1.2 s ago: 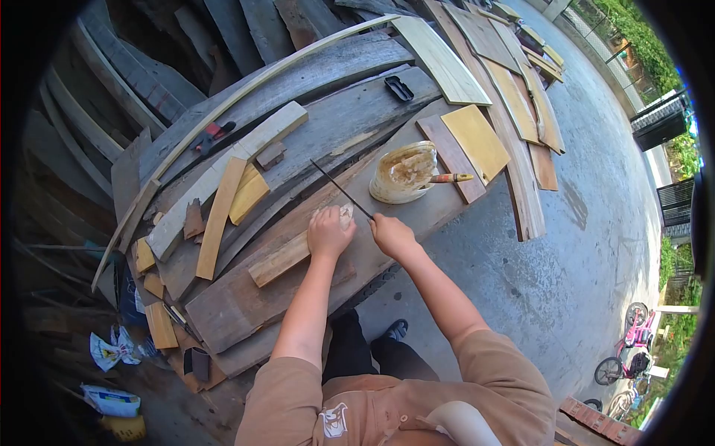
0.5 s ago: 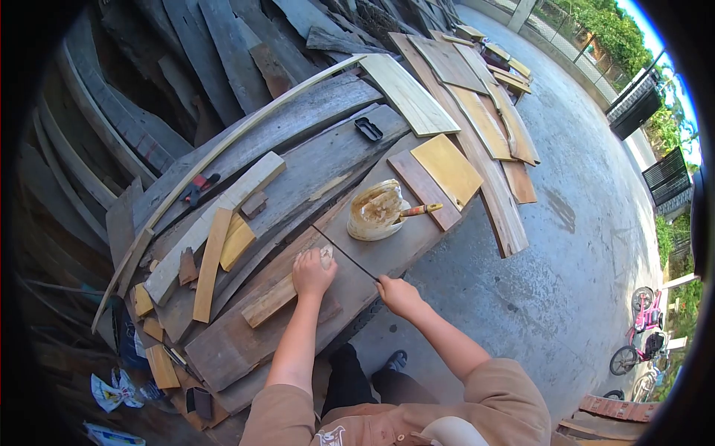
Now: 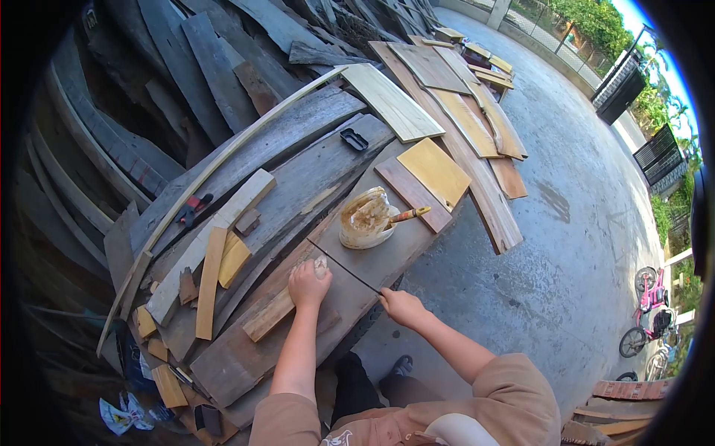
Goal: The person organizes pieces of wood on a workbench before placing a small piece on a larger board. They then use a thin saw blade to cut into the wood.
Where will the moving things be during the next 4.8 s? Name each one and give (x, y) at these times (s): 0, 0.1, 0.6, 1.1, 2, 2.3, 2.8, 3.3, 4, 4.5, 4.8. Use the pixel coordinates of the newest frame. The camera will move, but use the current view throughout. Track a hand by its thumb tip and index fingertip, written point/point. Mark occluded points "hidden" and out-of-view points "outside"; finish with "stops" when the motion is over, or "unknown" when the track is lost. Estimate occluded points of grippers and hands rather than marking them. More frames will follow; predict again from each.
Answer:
long thin metal file blade: (345, 268) (356, 276) (319, 248) (329, 255) (325, 245) (366, 284) (319, 240) (318, 235) (361, 284) (323, 264) (313, 254)
left hand: (327, 271)/(315, 268) (327, 271)/(315, 267) (327, 270)/(315, 268) (326, 271)/(315, 267) (329, 270)/(319, 266) (330, 271)/(319, 264) (333, 273)/(320, 266) (332, 270)/(321, 263) (329, 278)/(312, 269) (329, 290)/(310, 273) (325, 283)/(308, 271)
right hand: (380, 298)/(386, 298) (391, 304)/(395, 304) (350, 273)/(355, 275) (363, 282)/(369, 284) (353, 279)/(358, 278) (400, 316)/(404, 315) (347, 270)/(353, 272) (346, 269)/(352, 270) (395, 314)/(402, 315) (353, 296)/(360, 297) (344, 287)/(350, 287)

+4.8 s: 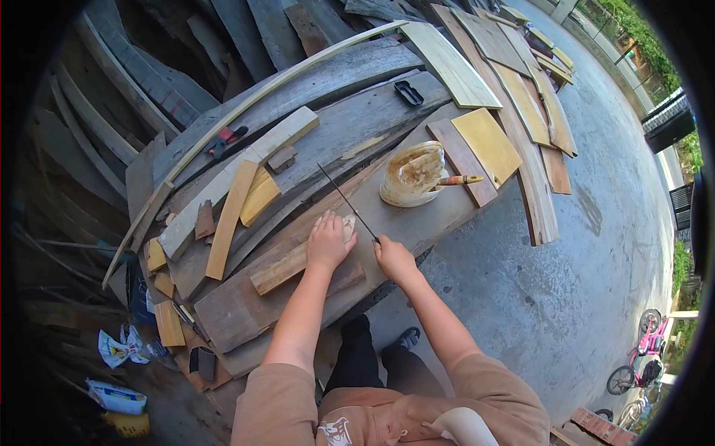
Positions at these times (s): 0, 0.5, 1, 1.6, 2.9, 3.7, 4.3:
long thin metal file blade: (349, 203) (360, 217) (384, 244) (373, 230) (399, 240) (349, 200) (341, 181)
right hand: (376, 244)/(381, 246) (388, 256)/(393, 258) (412, 282)/(417, 285) (404, 270)/(410, 272) (424, 287)/(429, 289) (373, 236)/(384, 237) (371, 233)/(369, 208)

